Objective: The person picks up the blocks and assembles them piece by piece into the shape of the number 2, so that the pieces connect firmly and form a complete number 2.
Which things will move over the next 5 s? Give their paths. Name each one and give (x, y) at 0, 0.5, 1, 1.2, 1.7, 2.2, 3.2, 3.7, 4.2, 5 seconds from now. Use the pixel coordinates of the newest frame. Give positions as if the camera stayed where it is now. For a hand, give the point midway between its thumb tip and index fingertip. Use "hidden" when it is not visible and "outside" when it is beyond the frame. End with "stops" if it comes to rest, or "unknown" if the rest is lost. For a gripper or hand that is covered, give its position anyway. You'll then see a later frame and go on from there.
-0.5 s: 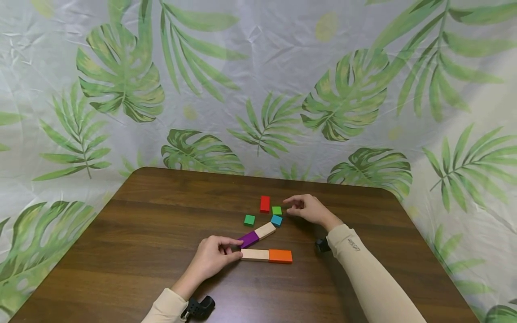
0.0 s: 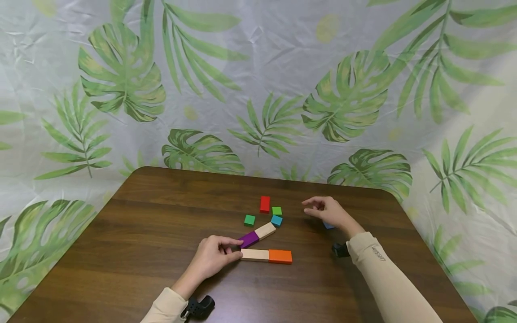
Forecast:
light periwinkle blue square block: (328, 224) (328, 224) (329, 223) (329, 223) (329, 222) (329, 222) (329, 222) (320, 216) (302, 203) (285, 199)
right hand: (306, 207) (319, 212) (330, 217) (332, 218) (333, 220) (333, 221) (333, 222) (325, 216) (307, 204) (290, 200)

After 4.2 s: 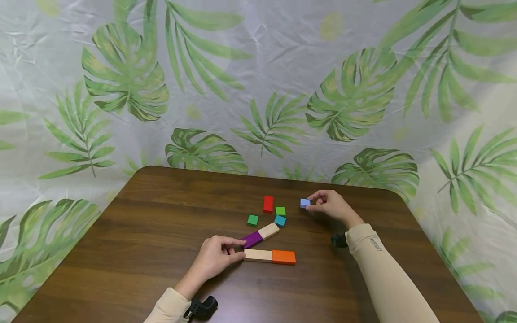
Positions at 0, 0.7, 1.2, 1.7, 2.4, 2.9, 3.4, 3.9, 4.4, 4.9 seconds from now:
light periwinkle blue square block: (305, 204) (289, 199) (285, 200) (285, 201) (283, 200) (279, 200) stops
right hand: (310, 204) (294, 200) (290, 200) (290, 199) (289, 199) (285, 198) stops

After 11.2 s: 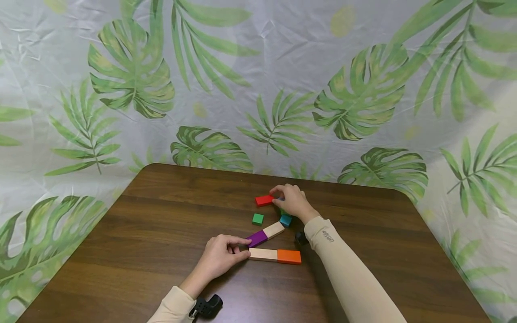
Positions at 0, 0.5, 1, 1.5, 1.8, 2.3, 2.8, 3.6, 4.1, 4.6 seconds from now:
emerald green square block: (258, 219) (258, 219) (258, 219) (258, 219) (257, 220) (257, 220) (257, 219) (252, 212) stops
right hand: (274, 197) (273, 202) (267, 214) (265, 217) (265, 216) (262, 219) (262, 220) (255, 212) stops

